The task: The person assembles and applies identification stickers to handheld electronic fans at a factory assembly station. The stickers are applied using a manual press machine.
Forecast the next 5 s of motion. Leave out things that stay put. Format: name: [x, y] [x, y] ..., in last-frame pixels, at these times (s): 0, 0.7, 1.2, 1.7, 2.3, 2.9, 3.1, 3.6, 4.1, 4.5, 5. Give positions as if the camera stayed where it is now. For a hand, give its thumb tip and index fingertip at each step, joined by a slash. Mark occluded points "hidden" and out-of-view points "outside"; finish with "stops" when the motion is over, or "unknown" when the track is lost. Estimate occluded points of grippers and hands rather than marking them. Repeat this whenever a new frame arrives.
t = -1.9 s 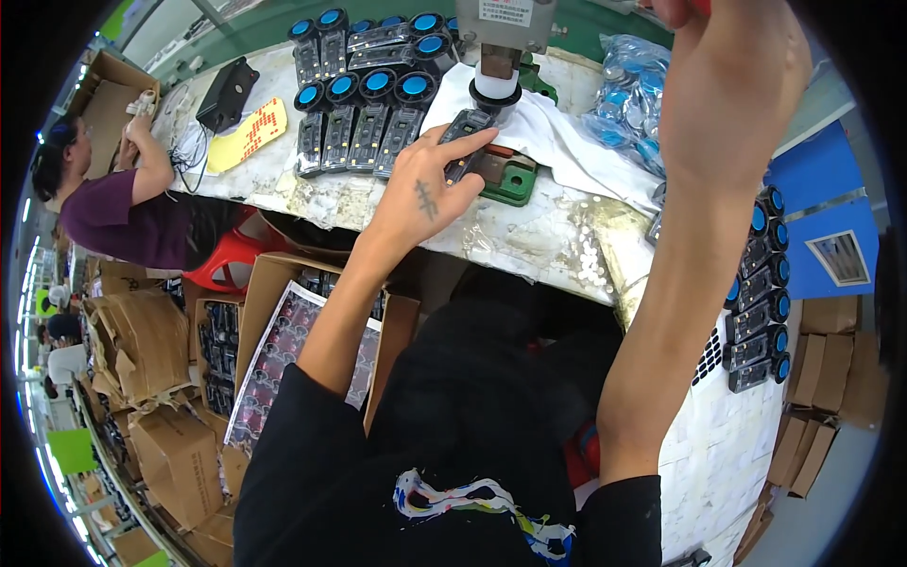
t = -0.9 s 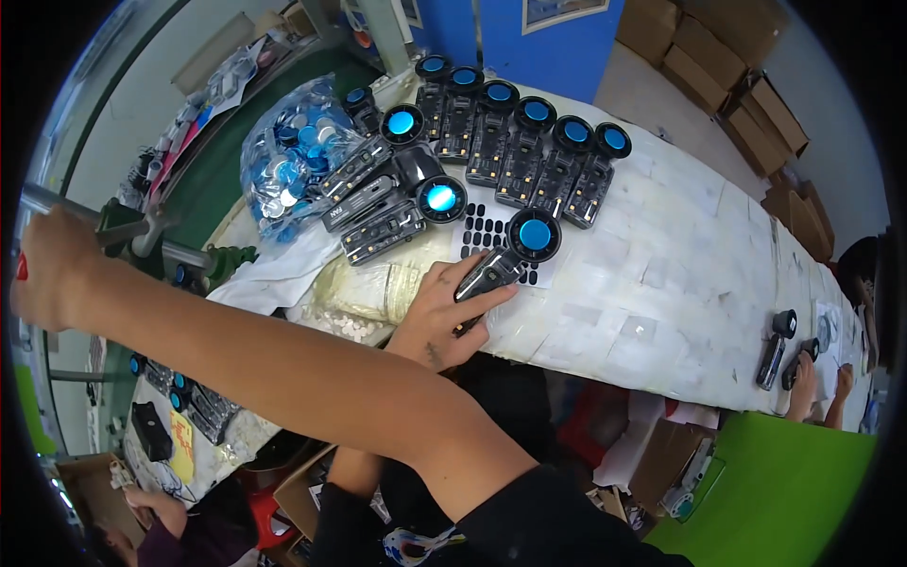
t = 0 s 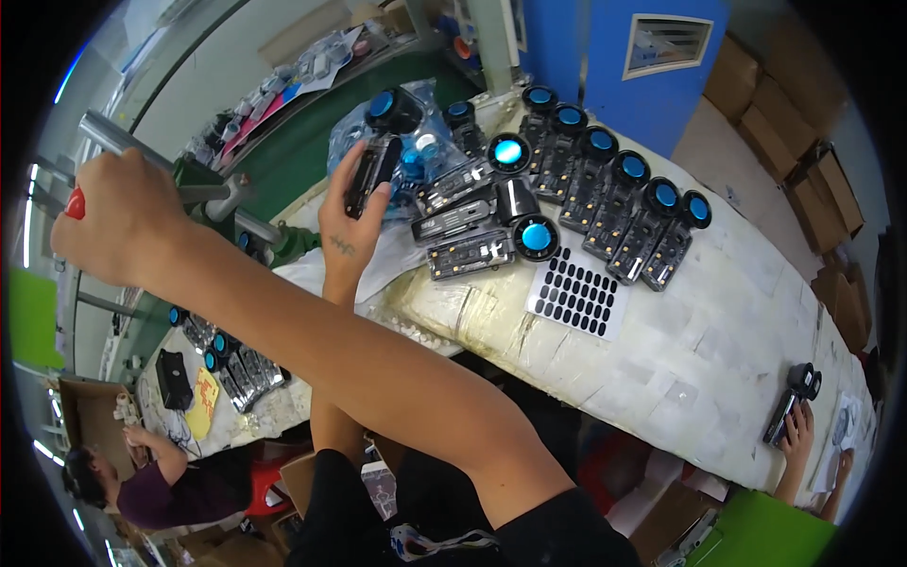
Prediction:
black handheld fan: [380, 147] [375, 247] [376, 259] [356, 281] [362, 292] stops
black handheld fan: [785, 404] [785, 404] [785, 404] [785, 404] [785, 404] [755, 374] [714, 360] [632, 319] [622, 368] [349, 385] [444, 367]
black handheld fan: [806, 394] [806, 394] [806, 394] [806, 394] [806, 394] [778, 387] [736, 384] [646, 360] [632, 334] stops
press lever with red knob: [77, 204] [75, 179] hidden hidden hidden hidden [96, 179] hidden hidden hidden hidden
left hand: [384, 189]/[362, 148] [407, 301]/[379, 267] [442, 293]/[398, 257] [394, 325]/[364, 289] [709, 415]/[735, 384] [737, 434]/[744, 428] [695, 430]/[696, 426] [619, 392]/[649, 375] [580, 436]/[608, 411] [380, 428]/[337, 409] [432, 433]/[419, 409]

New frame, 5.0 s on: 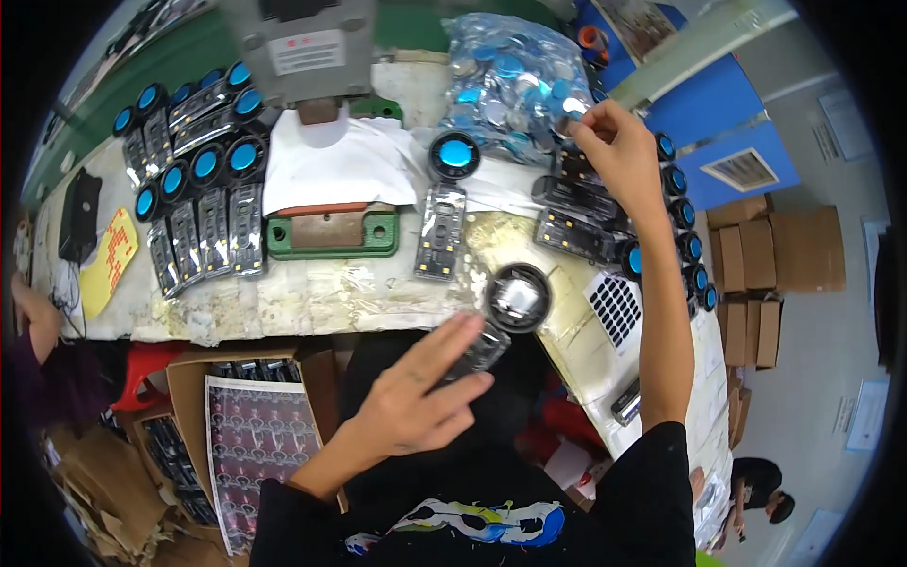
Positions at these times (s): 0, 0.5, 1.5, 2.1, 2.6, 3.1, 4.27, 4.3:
black handheld fan: [493, 329] [568, 367] [571, 369] [575, 369] [501, 360] [314, 215] [321, 194] [320, 194]
round blue sticker disc: [574, 119] [643, 352] [614, 349] [613, 350] [548, 315] [327, 164] [332, 136] [331, 138]
left hand: [460, 399]/[478, 373] [518, 414]/[554, 398] [532, 412]/[555, 401] [528, 410]/[557, 398] [454, 414]/[458, 369] [324, 288]/[329, 250] [335, 246]/[335, 201] [333, 247]/[335, 202]
right hand: [576, 130]/[585, 131] [636, 368]/[648, 369] [608, 380]/[611, 363] [597, 404]/[600, 366] [655, 348]/[672, 305] [610, 2]/outside [652, 14]/outside [653, 16]/outside

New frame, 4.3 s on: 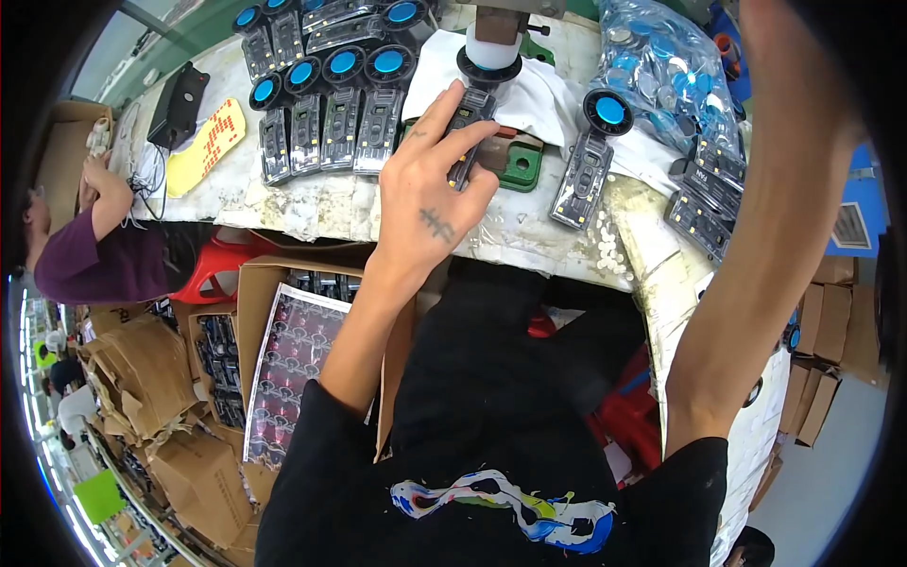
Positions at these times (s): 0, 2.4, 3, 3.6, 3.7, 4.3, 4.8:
black handheld fan: [475, 112] hidden [625, 182] stops
black handheld fan: hidden [753, 384] [583, 246] [484, 180] [481, 181] [461, 142] [466, 126]
round blue sticker disc: [490, 67] hidden [640, 118] stops
round blue sticker disc: hidden hidden hidden hidden hidden [707, 85] [546, 90]
left hand: [476, 167]/[489, 124] [693, 406]/[726, 364] [542, 305]/[545, 206] [467, 242]/[433, 143] [465, 244]/[429, 148] [466, 213]/[434, 112] [483, 196]/[450, 102]

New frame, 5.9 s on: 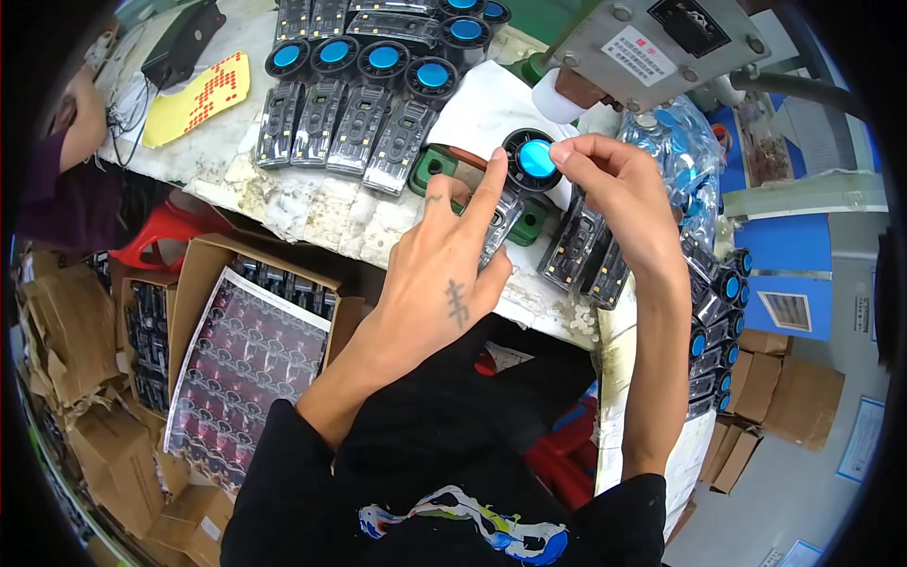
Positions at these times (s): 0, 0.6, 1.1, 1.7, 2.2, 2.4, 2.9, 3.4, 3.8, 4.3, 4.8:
black handheld fan: [510, 196] [510, 197] [510, 199] [513, 199] [513, 155] [501, 146] [496, 144] [498, 142] [492, 138] [321, 106] [597, 232]
round blue sticker disc: [537, 157] [534, 159] [532, 156] [530, 153] [542, 120] [535, 111] [528, 112] [469, 87] [414, 69] [337, 54] [634, 196]
left hand: [496, 253]/[498, 159] [496, 253]/[498, 159] [496, 254]/[499, 159] [499, 258]/[497, 156] [501, 203]/[488, 125] [501, 191]/[485, 114] [497, 195]/[476, 119] [495, 186]/[479, 107] [489, 183]/[475, 109] [334, 170]/[298, 106] [583, 287]/[587, 209]
right hand: [555, 153]/[552, 159] [550, 157]/[557, 155] [559, 210]/[543, 166] [544, 216]/[537, 172] [791, 200]/[799, 165] [800, 208]/[799, 180] [843, 189]/[821, 190] unknown

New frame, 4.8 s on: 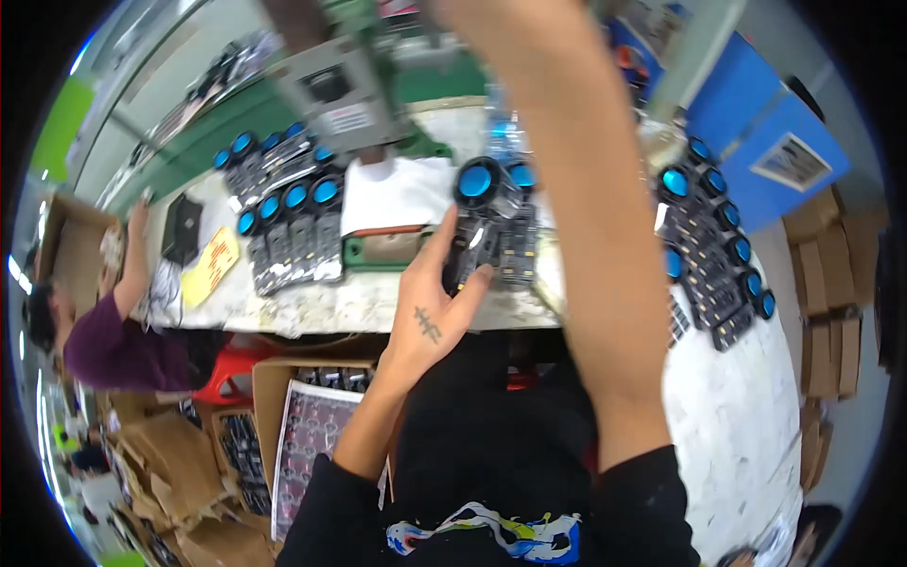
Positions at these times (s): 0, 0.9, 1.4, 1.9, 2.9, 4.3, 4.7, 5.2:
black handheld fan: [473, 227] [541, 192] [569, 196] [553, 213] stops
black handheld fan: hidden hidden hidden hidden [788, 480] [545, 312] [485, 313] [483, 300]
round blue sticker disc: [475, 180] [559, 169] [575, 181] [571, 172] stops
left hand: [488, 275]/[461, 215] [553, 249]/[553, 189] [567, 274]/[566, 210] outside/[671, 531] [528, 549]/[509, 540] [557, 329]/[562, 296] [491, 326]/[505, 288] [486, 311]/[500, 276]

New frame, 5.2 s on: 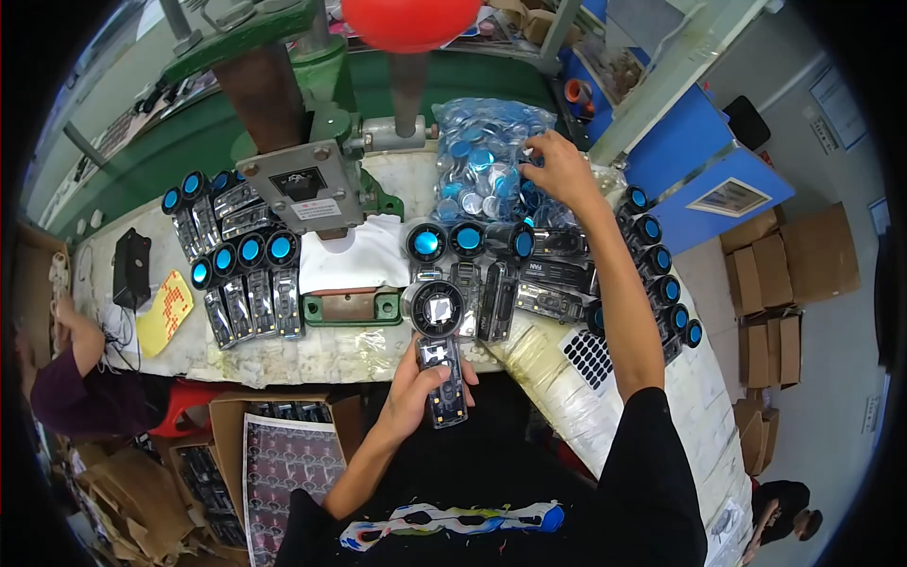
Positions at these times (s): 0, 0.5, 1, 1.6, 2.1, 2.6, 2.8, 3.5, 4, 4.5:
black handheld fan: [439, 354] [453, 357] [495, 348] [508, 355] [502, 388] [504, 399] [486, 385] [357, 302] [357, 279] [360, 282]
round blue sticker disc: [533, 156] [551, 168] [543, 340] [540, 352] [518, 412] [511, 428] [494, 390] [347, 254] [347, 235] hidden
press lever with red knob: [410, 20] [410, 20] [410, 20] [410, 20] [410, 20] [410, 20] [410, 20] [410, 20] [417, 44] [426, 75]
left hand: [445, 368]/[454, 331] [456, 373]/[465, 337] [501, 370]/[514, 338] [515, 398]/[521, 353] [513, 431]/[508, 372] [506, 440]/[506, 393] [486, 416]/[497, 383] [365, 313]/[375, 319] [364, 287]/[374, 293] [366, 285]/[376, 289]
right hand: [524, 170]/[527, 148] [552, 179]/[563, 171] [556, 341]/[562, 322] [547, 355]/[557, 339] [520, 417]/[534, 342] [498, 435]/[519, 352] [481, 395]/[497, 324] [615, 92]/[559, 41] outside/[515, 48] [344, 159]/[391, 277]

